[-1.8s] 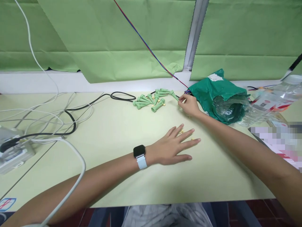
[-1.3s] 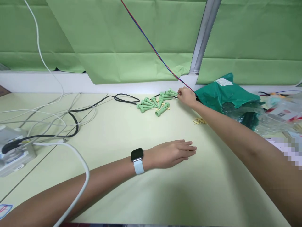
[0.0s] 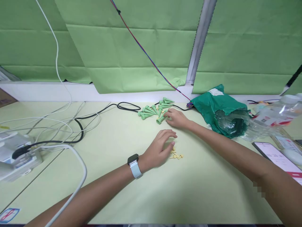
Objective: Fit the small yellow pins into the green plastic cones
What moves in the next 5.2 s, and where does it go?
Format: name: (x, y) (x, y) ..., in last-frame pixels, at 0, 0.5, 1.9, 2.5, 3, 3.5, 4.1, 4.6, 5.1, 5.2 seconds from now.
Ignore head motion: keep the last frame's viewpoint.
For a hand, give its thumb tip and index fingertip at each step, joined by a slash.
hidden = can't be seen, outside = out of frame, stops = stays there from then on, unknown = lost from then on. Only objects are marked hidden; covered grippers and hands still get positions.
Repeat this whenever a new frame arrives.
green plastic cone: (161, 118) (160, 118) (170, 144) (170, 146) (169, 146) stops
left hand: (174, 143)/(179, 139) (161, 129)/(160, 127) (179, 146)/(175, 143) (179, 148)/(176, 147) (178, 145)/(175, 145) (179, 146)/(176, 145) (177, 143)/(175, 143) stops
right hand: (167, 120)/(164, 117) (166, 119)/(165, 118) (177, 142)/(176, 152) (176, 149)/(176, 156) (178, 146)/(177, 153) (177, 144)/(179, 152) (177, 143)/(178, 148) (178, 145)/(177, 146) stops

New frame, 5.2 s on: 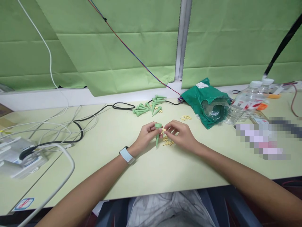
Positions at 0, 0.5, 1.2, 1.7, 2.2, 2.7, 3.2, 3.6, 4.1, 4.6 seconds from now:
green plastic cone: (158, 133) (158, 132) (156, 130) (156, 131) (160, 131) (163, 131) (161, 127) (162, 128) (155, 125) (155, 126)
small yellow pin: (164, 130) (164, 127) (169, 126) (171, 136) hidden hidden hidden hidden hidden hidden
small yellow pin: hidden hidden (160, 127) (161, 127) (165, 130) (167, 132) (167, 130) (166, 129) (170, 124) (184, 117)
left hand: (164, 130)/(163, 131) (163, 129)/(163, 130) (161, 126)/(160, 127) (161, 126)/(160, 126) (164, 131)/(163, 130) (167, 135)/(165, 128) (167, 133)/(165, 126) (165, 131)/(166, 127) (161, 127)/(159, 123) (158, 126)/(157, 118)
right hand: (165, 132)/(165, 132) (165, 130)/(164, 129) (171, 128)/(169, 127) (174, 137)/(172, 137) (164, 132)/(165, 131) (165, 129)/(168, 130) (167, 128)/(169, 130) (167, 129)/(169, 130) (171, 123)/(172, 125) (186, 117)/(184, 117)

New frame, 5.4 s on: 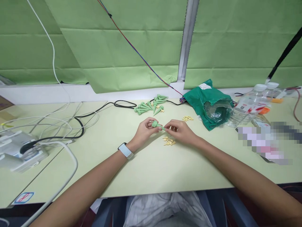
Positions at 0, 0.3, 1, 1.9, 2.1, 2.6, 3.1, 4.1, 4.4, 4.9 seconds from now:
green plastic cone: (158, 126) (161, 118) (165, 99) hidden hidden hidden hidden hidden hidden hidden
green plastic cone: (158, 110) (158, 110) (158, 110) (155, 115) (159, 124) (156, 126) (159, 126) stops
left hand: (163, 128)/(157, 123) (161, 127)/(155, 118) (157, 128)/(157, 122) (150, 120)/(150, 118) (158, 122)/(160, 121) (163, 127)/(161, 126) (165, 130)/(165, 128) (165, 129)/(166, 124) (164, 131)/(166, 124) (164, 129)/(164, 128)
right hand: (166, 130)/(164, 131) (167, 120)/(166, 120) (170, 99)/(169, 98) (159, 110)/(161, 112) (158, 120)/(159, 118) (162, 127)/(163, 131) (162, 131)/(163, 136) (164, 126)/(165, 133) (164, 132)/(165, 135) (163, 130)/(165, 134)

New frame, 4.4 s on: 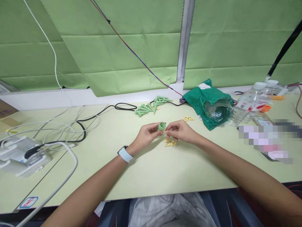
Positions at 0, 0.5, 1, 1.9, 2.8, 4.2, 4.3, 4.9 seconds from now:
green plastic cone: (162, 127) (161, 125) (159, 124) (157, 125) (155, 125) (161, 130) (161, 129) (161, 126)
small yellow pin: hidden hidden hidden hidden (159, 127) (166, 129) stops
left hand: (165, 132)/(166, 125) (164, 130)/(165, 129) (163, 128)/(162, 130) (162, 128)/(162, 128) (160, 127)/(159, 128) (163, 129)/(164, 128) stops
right hand: (164, 133)/(166, 136) (164, 132)/(165, 135) (162, 131)/(166, 130) (164, 129)/(165, 128) (168, 136)/(169, 137) (163, 131)/(166, 128) (163, 130)/(166, 129) (165, 126)/(167, 128)

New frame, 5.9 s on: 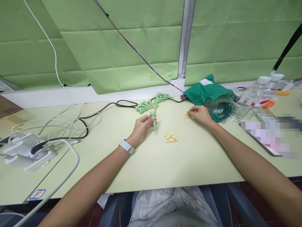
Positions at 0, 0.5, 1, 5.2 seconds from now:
green plastic cone: (154, 120) (157, 120) (162, 106) hidden
right hand: (188, 112)/(189, 113) (174, 117)/(174, 118) (168, 109)/(165, 109) unknown

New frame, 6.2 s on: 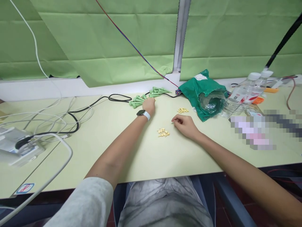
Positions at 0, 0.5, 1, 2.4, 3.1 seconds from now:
green plastic cone: (152, 105) (154, 110) (159, 110) (157, 115) (157, 116)
small yellow pin: hidden (157, 112) (161, 113) (160, 119) (160, 120)
right hand: (176, 123)/(172, 123) (175, 124)/(171, 125) (163, 114)/(162, 117) (159, 119)/(161, 124) (160, 120)/(161, 126)

